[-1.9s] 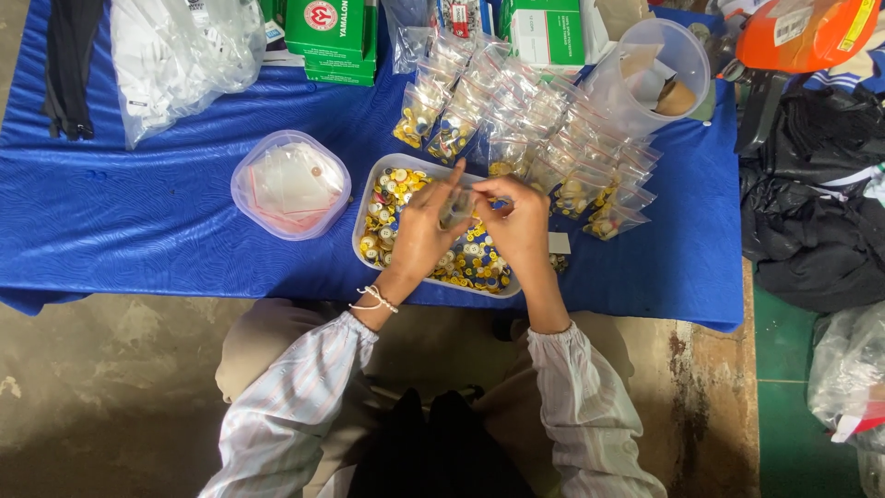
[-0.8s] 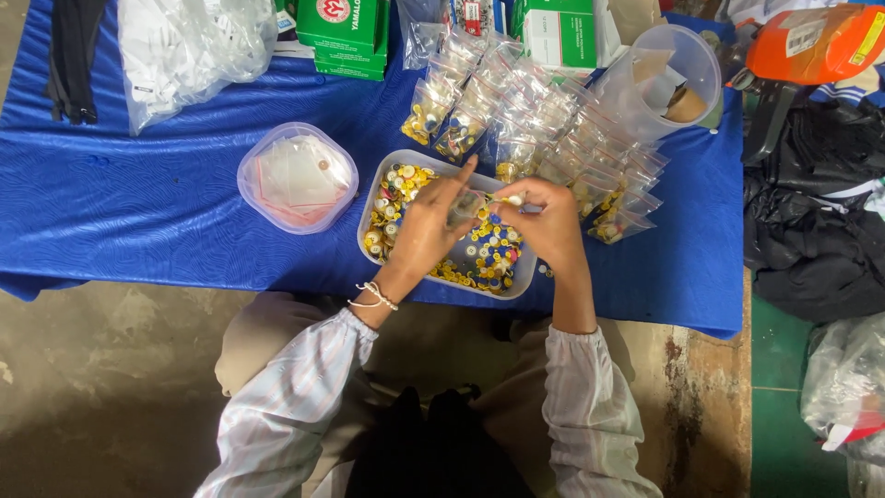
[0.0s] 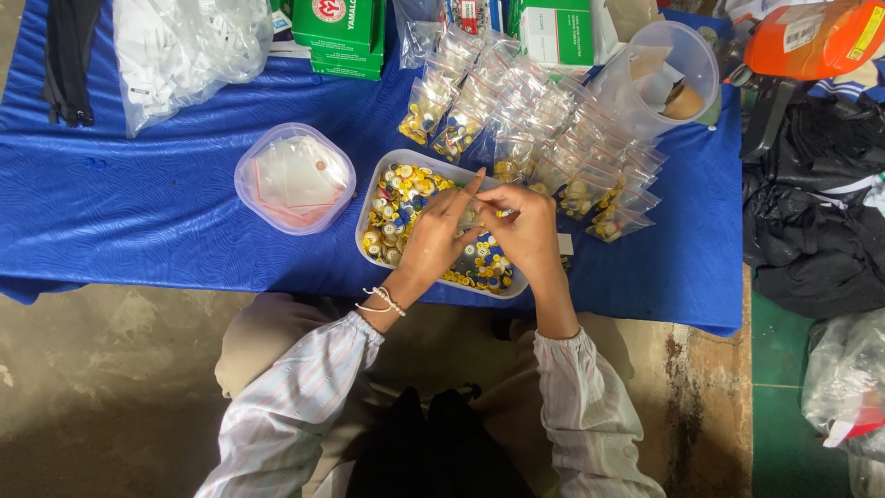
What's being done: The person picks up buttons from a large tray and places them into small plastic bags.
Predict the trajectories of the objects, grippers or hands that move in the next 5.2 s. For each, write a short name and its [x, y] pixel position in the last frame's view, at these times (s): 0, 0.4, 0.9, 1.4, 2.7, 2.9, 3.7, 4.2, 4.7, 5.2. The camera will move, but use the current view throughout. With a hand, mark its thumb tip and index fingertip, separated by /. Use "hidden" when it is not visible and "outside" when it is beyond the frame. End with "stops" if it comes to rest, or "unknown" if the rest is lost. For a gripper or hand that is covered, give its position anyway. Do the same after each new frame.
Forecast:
small clear zip bag: [470, 219] [466, 212] [442, 183] [442, 189] [466, 196] [464, 198] [522, 125] [405, 47] [411, 51] [413, 47]
left hand: [479, 229]/[484, 176] [468, 220]/[466, 139] [463, 199]/[444, 120] [461, 200]/[452, 131] [458, 191]/[466, 184] [461, 196]/[464, 198] [275, 129]/[274, 111] [246, 130]/[254, 117] [254, 132]/[261, 119] [191, 145]/[182, 127]
right hand: [481, 208]/[473, 193] [492, 196]/[460, 185] [446, 229]/[449, 224] [471, 209]/[463, 201] [472, 192]/[474, 174] [484, 187]/[481, 181] [543, 105]/[536, 88] [413, 25]/[404, 27] [417, 33]/[417, 13] [309, 194]/[305, 174]

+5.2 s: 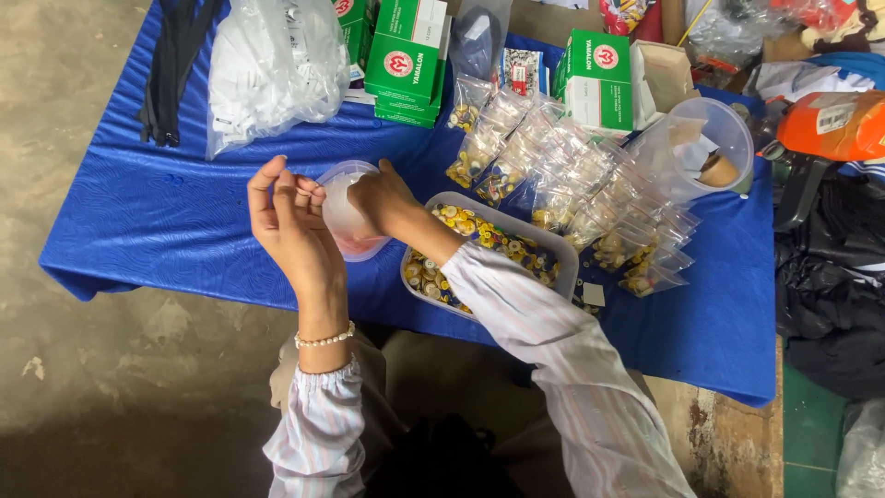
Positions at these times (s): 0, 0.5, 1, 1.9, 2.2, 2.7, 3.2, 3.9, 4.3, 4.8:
small clear zip bag: hidden [375, 194] [518, 236] [528, 236] [528, 235] [521, 243] [530, 239] [530, 230] [526, 234] [532, 232]
left hand: [283, 178]/[278, 162] [323, 174]/[329, 152] [515, 231]/[514, 236] [356, 201]/[338, 191] [341, 197]/[341, 188] [486, 248]/[489, 251] [517, 243]/[535, 235] [517, 241]/[529, 229] [509, 246]/[520, 232] [538, 249]/[539, 245]
right hand: [359, 226]/[359, 208] [393, 179]/[388, 184] [532, 246]/[527, 237] [548, 246]/[547, 242] [547, 248]/[547, 242] [542, 246]/[541, 237] [530, 249]/[525, 241] [523, 247]/[521, 235] [516, 247]/[517, 238] [531, 255]/[545, 222]

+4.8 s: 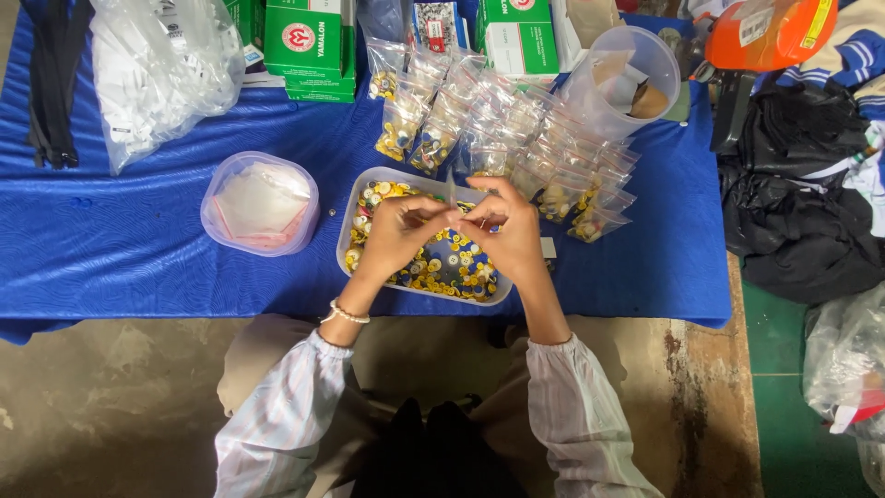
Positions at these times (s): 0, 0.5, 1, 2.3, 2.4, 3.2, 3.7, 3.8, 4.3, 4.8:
small clear zip bag: [452, 198] [450, 204] [452, 207] [453, 215] [451, 215] [402, 188] [409, 199] [412, 201] [442, 222] [439, 217]
left hand: [459, 215]/[461, 210] [433, 211]/[436, 221] [452, 234]/[456, 180] [452, 222]/[453, 208] [449, 221]/[449, 209] [418, 202]/[399, 165] [424, 213]/[412, 176] [425, 216]/[417, 177] [457, 239]/[447, 205] [450, 230]/[444, 202]
right hand: [456, 222]/[464, 185] [466, 199]/[470, 189] [460, 207]/[443, 204] [438, 223]/[453, 206] [438, 223]/[452, 205] [367, 270]/[373, 226] [427, 259]/[423, 251] [438, 264]/[434, 256] [457, 207]/[461, 194] [468, 207]/[449, 192]

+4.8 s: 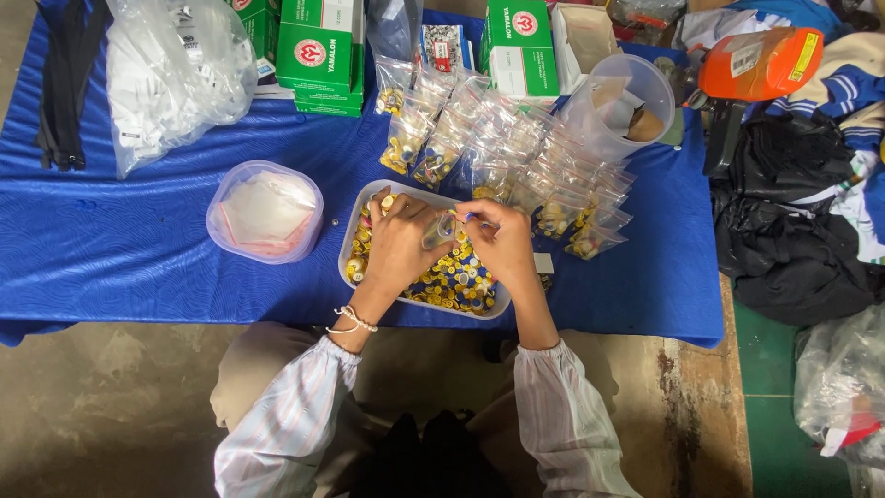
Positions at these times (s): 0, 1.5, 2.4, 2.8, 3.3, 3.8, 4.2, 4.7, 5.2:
small clear zip bag: [441, 230] [428, 211] [447, 236] [419, 201] [411, 201] [416, 206] [437, 231] stops
pinch of small buttons: hidden hidden hidden hidden hidden [437, 254] [472, 230] [465, 215] [454, 220]
left hand: [451, 243]/[446, 216] [436, 226]/[427, 191] [459, 247]/[454, 222] [433, 213]/[417, 185] [426, 214]/[409, 176] [424, 220]/[414, 187] [444, 242]/[441, 215] [456, 252]/[448, 224] [452, 247]/[445, 219]
right hand: [469, 221]/[452, 206] [443, 270]/[436, 262] [458, 237]/[456, 218] [454, 243]/[453, 228] [391, 269]/[384, 239] [427, 263]/[423, 255] [465, 243]/[463, 221] [454, 224]/[459, 205] [453, 225]/[453, 214]

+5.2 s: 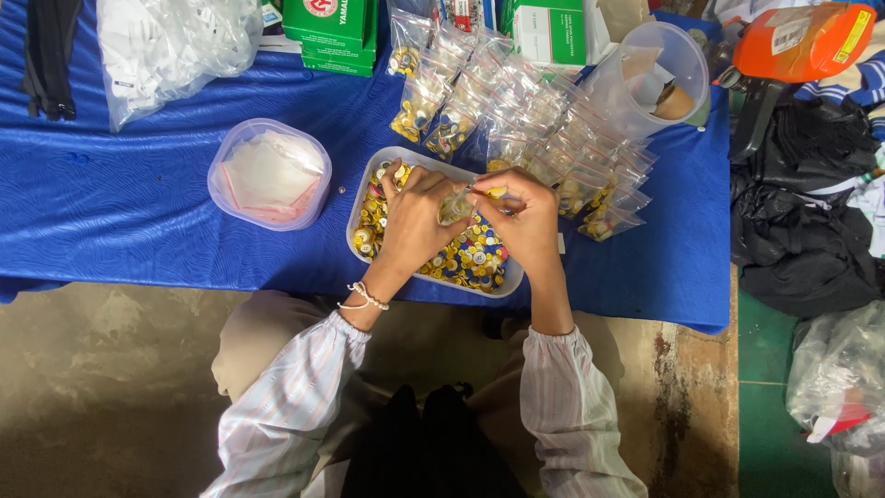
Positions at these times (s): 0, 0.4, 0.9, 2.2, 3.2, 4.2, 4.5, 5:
small clear zip bag: [455, 206] [456, 192] [461, 182] [441, 123] hidden [402, 50] stops
small clear zip bag: hidden hidden hidden hidden hidden [320, 120] [407, 146] [464, 183]
left hand: [466, 220]/[462, 190] [466, 202]/[458, 175] [459, 178]/[458, 176] [290, 111]/[302, 95] [157, 108]/[173, 95] [257, 112]/[276, 115] [422, 181]/[397, 131] [312, 162]/[271, 98]
right hand: [472, 197]/[473, 186] [484, 200]/[479, 190] [471, 198]/[461, 187] [449, 100]/[444, 103] [312, 52]/[300, 46] [337, 120]/[338, 109] [427, 135]/[427, 131] [488, 184]/[506, 162]

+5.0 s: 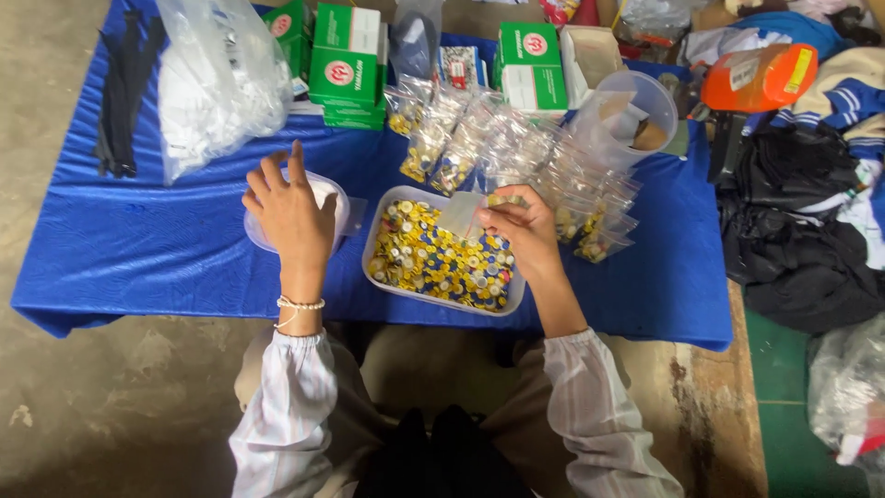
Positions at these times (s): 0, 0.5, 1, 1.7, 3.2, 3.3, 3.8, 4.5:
small clear zip bag: [462, 214] [464, 228] [460, 224] [470, 221] [460, 234] [458, 233] [442, 210] [439, 203]
left hand: [331, 203]/[299, 152] [461, 234]/[464, 235] [463, 233]/[449, 243] [465, 240]/[459, 220] [467, 247]/[471, 195] [465, 244]/[471, 192] [453, 221]/[438, 163] [448, 217]/[432, 156]
right hand: [482, 214]/[498, 194] [463, 227]/[478, 211] [466, 219]/[459, 210] [455, 233]/[465, 223] [474, 228]/[474, 211] [468, 229]/[469, 212] [479, 240]/[472, 228] [427, 269]/[425, 262]

